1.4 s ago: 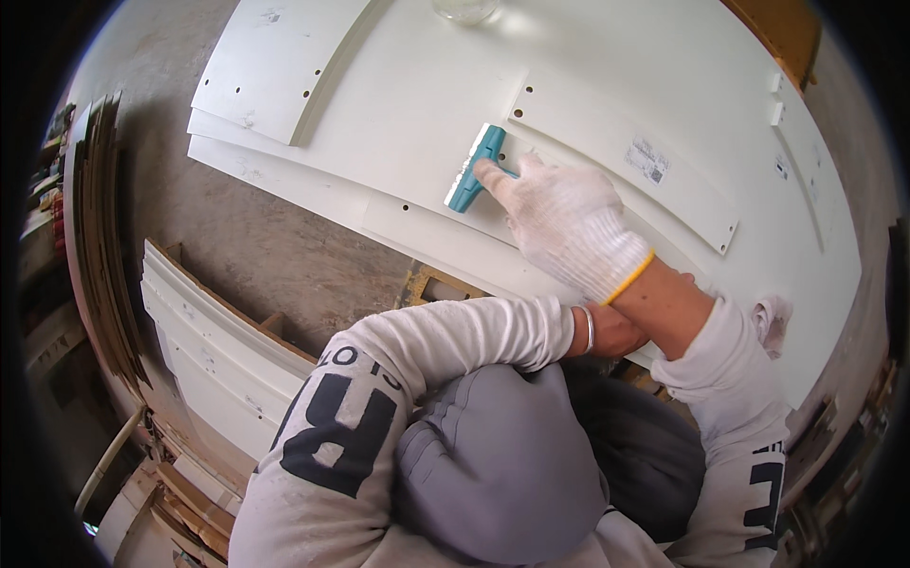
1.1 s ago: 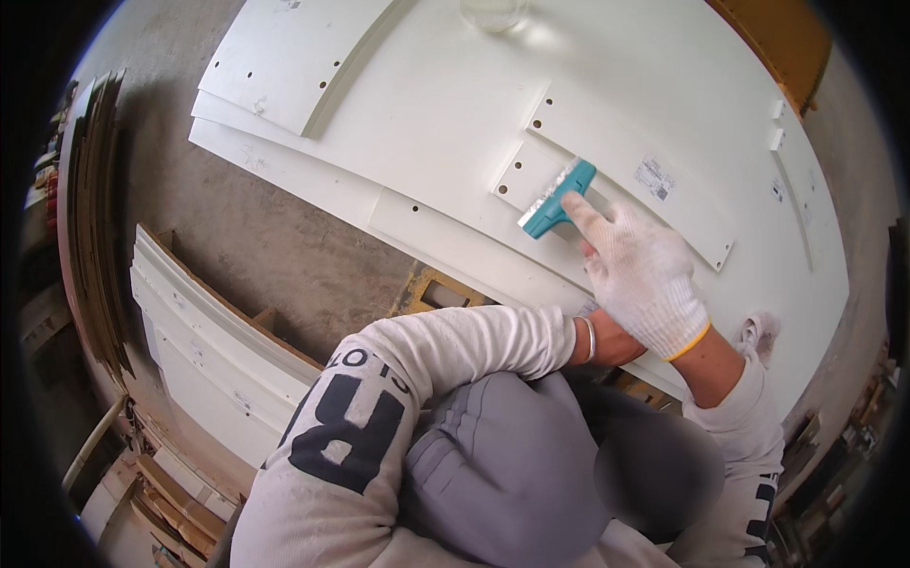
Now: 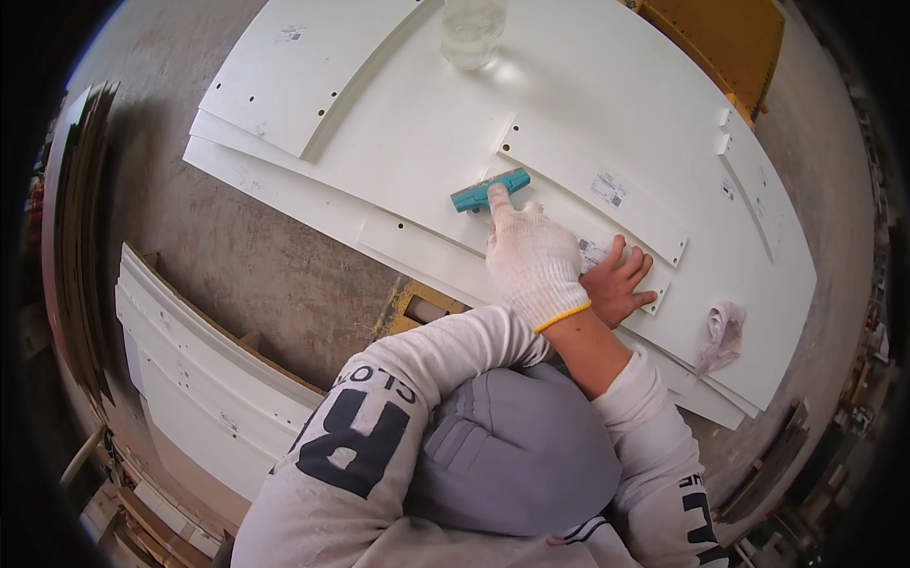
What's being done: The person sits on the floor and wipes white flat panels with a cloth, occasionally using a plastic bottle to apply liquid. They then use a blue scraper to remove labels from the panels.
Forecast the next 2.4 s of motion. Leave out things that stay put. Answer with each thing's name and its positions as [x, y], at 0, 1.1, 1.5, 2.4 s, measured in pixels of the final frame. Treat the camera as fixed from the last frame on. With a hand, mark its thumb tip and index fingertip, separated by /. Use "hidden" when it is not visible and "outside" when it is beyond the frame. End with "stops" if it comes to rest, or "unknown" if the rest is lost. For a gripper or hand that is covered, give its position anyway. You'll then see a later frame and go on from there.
teal blue scraper: [492, 192] [718, 236] [615, 308] [662, 279]
narrow white panel with label: [576, 244] [566, 248] [616, 282] [597, 279]
left hand: [633, 306]/[649, 288] [532, 261]/[560, 215] [546, 305]/[566, 258] [530, 309]/[551, 258]
right hand: [499, 233]/[505, 199] [714, 265]/[722, 241] [607, 301]/[597, 301] [661, 274]/[658, 277]

